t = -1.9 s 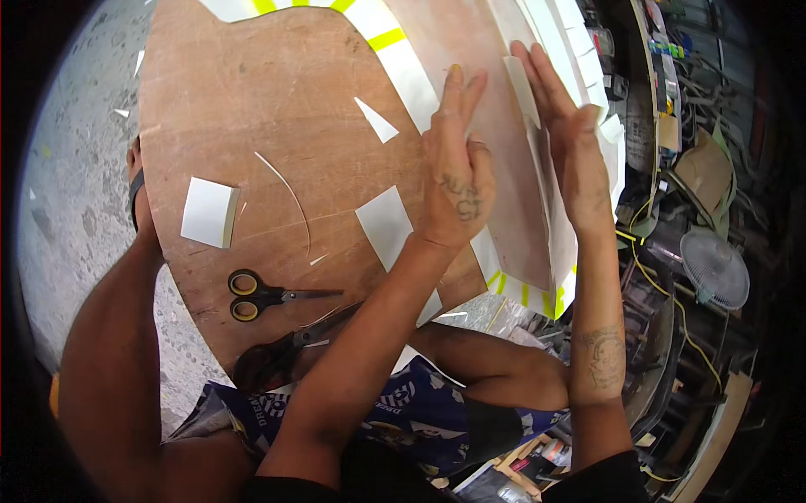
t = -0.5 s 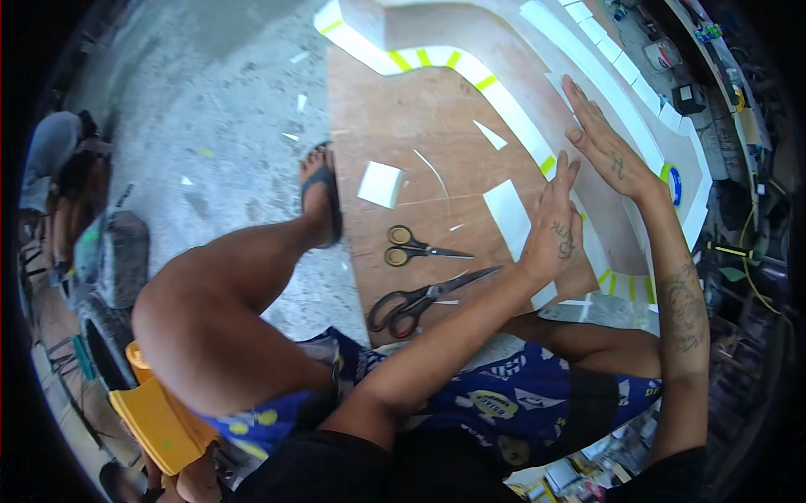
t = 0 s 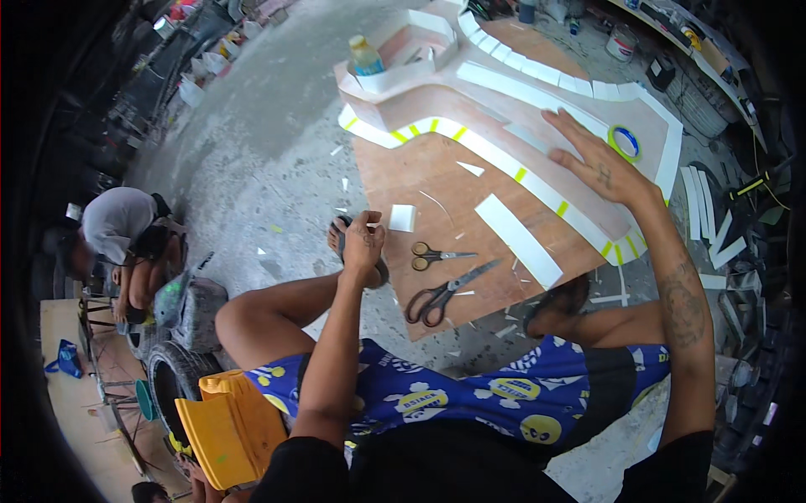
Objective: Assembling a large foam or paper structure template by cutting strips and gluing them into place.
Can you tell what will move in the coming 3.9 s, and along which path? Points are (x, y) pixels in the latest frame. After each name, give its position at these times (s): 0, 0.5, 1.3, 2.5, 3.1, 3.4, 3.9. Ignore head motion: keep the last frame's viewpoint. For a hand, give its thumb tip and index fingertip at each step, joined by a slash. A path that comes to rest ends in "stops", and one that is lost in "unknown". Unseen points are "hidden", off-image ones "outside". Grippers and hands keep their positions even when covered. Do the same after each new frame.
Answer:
large pink molded panel with white paper edging: (504, 111) (504, 111) (510, 113) (522, 117) (510, 131) (519, 141) (501, 140)
left hand: (386, 230)/(383, 218) (407, 230)/(410, 186) (350, 95)/(333, 83) (321, 98)/(329, 99) (307, 130)/(316, 129) (312, 146)/(323, 147) (397, 221)/(378, 215)
right hand: (554, 155)/(555, 115) (484, 252)/(485, 245) (604, 226)/(617, 221) (668, 186)/(645, 184) (666, 192)/(651, 190) (673, 199)/(658, 198) (764, 226)/(761, 212)

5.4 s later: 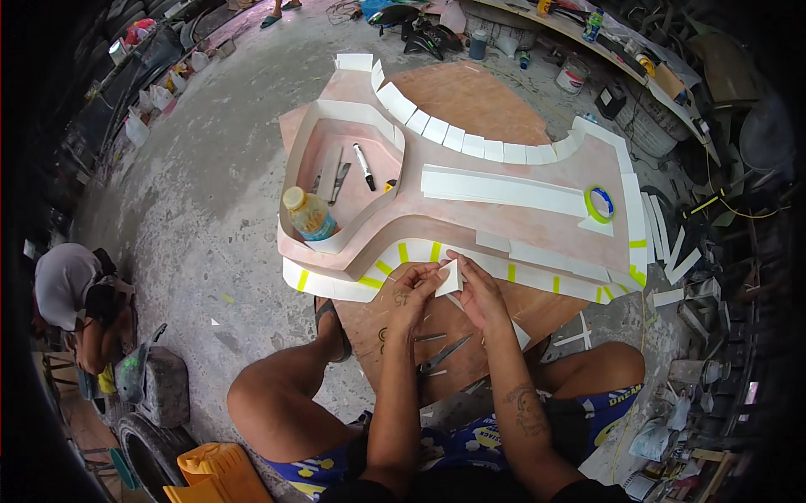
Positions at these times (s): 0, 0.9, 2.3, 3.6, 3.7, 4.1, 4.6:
left hand: (438, 270)/(436, 263) (424, 245)/(434, 244) (446, 247)/(445, 245) unknown
right hand: (466, 259)/(450, 256) (469, 259)/(468, 253) (474, 256)/(479, 247) stops

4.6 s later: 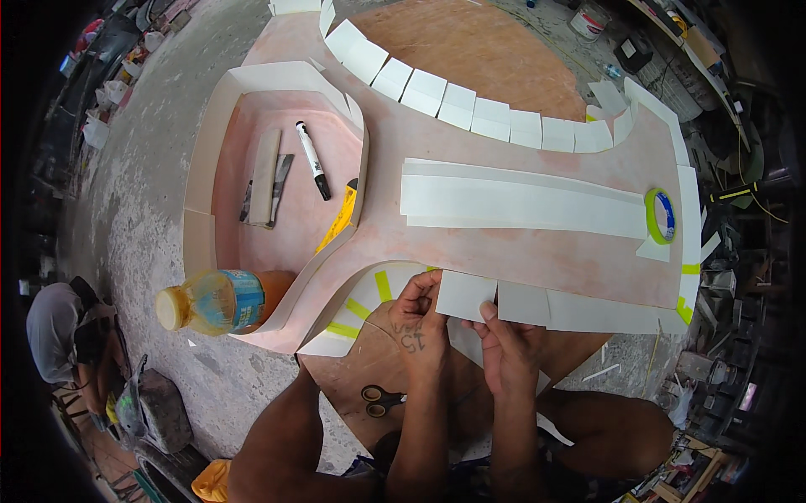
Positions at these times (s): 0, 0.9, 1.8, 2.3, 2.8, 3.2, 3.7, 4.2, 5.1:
small white paper square: (466, 296) (466, 295) (463, 296) (463, 295) (466, 295) (465, 295) (471, 293) (479, 279) (495, 271)
left hand: (445, 282)/(444, 274) (444, 282)/(443, 274) (450, 285)/(444, 276) (450, 284)/(445, 275) (445, 282)/(444, 274) (441, 281)/(440, 289) (437, 269)/(425, 286) (449, 259)/(443, 271) (467, 258)/(499, 280)
right hand: (485, 308)/(500, 295) (487, 308)/(500, 295) (485, 309)/(500, 304) (485, 310)/(499, 300) (486, 308)/(501, 298) (488, 310)/(499, 288) (497, 306)/(500, 284) (487, 335)/(495, 292) (496, 285)/(485, 257)

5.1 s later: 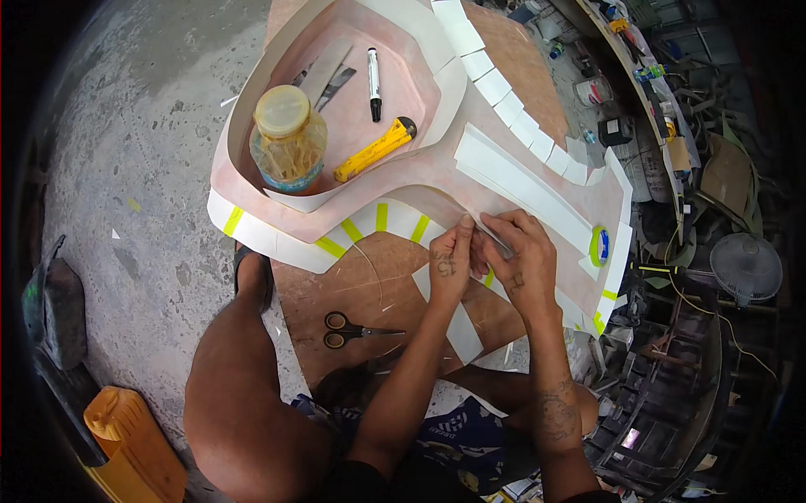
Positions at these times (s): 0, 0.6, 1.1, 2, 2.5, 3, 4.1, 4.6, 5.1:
small white paper square: (487, 233) (507, 233) (509, 234) (504, 247) (498, 241) (501, 232) (503, 241) stops
wide white paper strip: (458, 327) (458, 327) (458, 327) (458, 327) (458, 327) (458, 327) (458, 327) (466, 327) (477, 359)
left hand: (466, 216)/(479, 244) (482, 222)/(498, 244) (489, 238)/(502, 235) (466, 221)/(463, 224) (461, 213)/(456, 217) (465, 212)/(458, 218) (425, 268)/(403, 246) (427, 273)/(416, 260) (333, 358)/(323, 342)
right hand: (490, 241)/(489, 217) (495, 254)/(496, 216) (498, 256)/(496, 221) (494, 258)/(493, 226) (495, 256)/(495, 226) (498, 244)/(500, 225) (494, 322)/(502, 299) (454, 316)/(469, 299) (467, 322)/(474, 306)

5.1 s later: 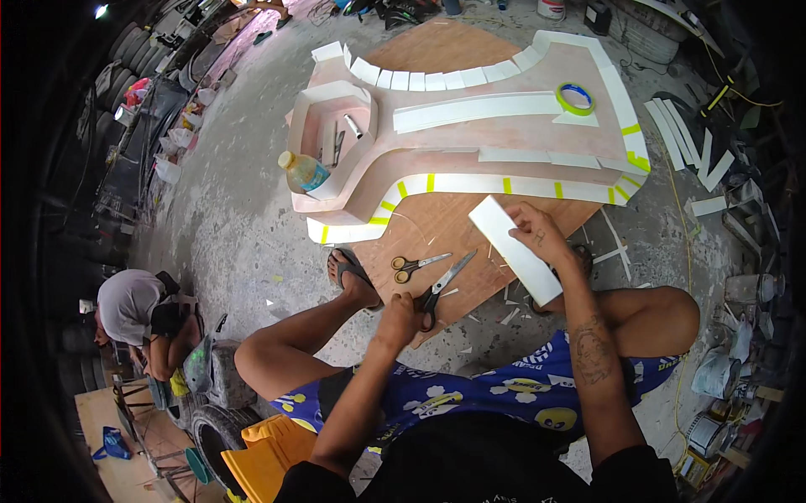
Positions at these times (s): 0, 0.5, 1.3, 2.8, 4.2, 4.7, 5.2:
wide white paper strip: (515, 250) (521, 249) (495, 269) (470, 289) (482, 248) stops
large black-handled scissors: (436, 290) (434, 290) (423, 299) (431, 311) (405, 296) (417, 289) (417, 289)
short white paper rectangle: hidden hidden hidden hidden (469, 292) (478, 316) (484, 309)
left hand: (421, 306)/(410, 296) (421, 314)/(411, 306) (412, 333)/(407, 314) (406, 336)/(413, 324) (428, 295)/(445, 270) (467, 321)/(467, 316) (462, 310)/(459, 295)
right hand: (513, 232)/(511, 216) (519, 230)/(512, 215) (493, 255)/(478, 237) (478, 283)/(457, 259) (478, 291)/(478, 277) (488, 302)/(490, 310) (492, 309)/(496, 298)

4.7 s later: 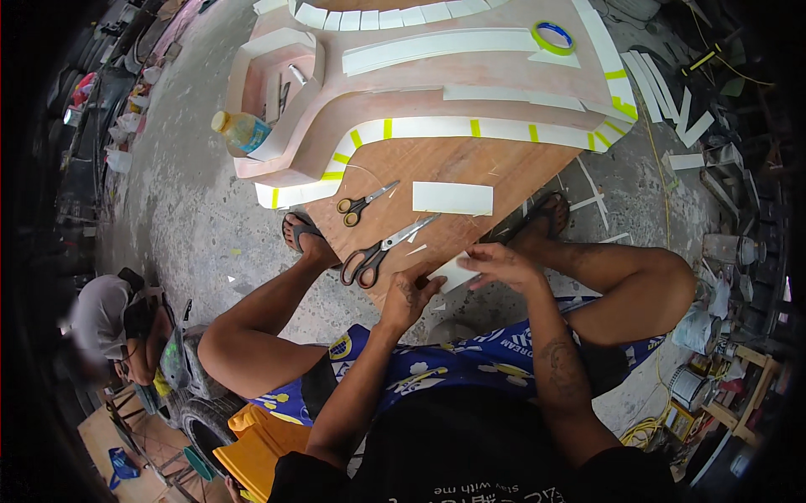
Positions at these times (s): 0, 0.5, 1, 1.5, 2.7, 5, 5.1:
short white paper rectangle: (453, 273) (460, 265) (463, 267) (469, 263) (465, 266) (450, 262) (452, 260)
left hand: (441, 279)/(441, 273) (435, 268)/(430, 251) (452, 269)/(450, 255) (456, 266)/(454, 255) (456, 267)/(454, 261) (443, 270)/(440, 257) (441, 266)/(439, 252)
right hand: (464, 257)/(466, 265) (468, 264)/(471, 251) (464, 266)/(467, 255) (477, 254)/(477, 242) (475, 263)/(468, 249) (464, 260)/(456, 248) (463, 256)/(454, 244)

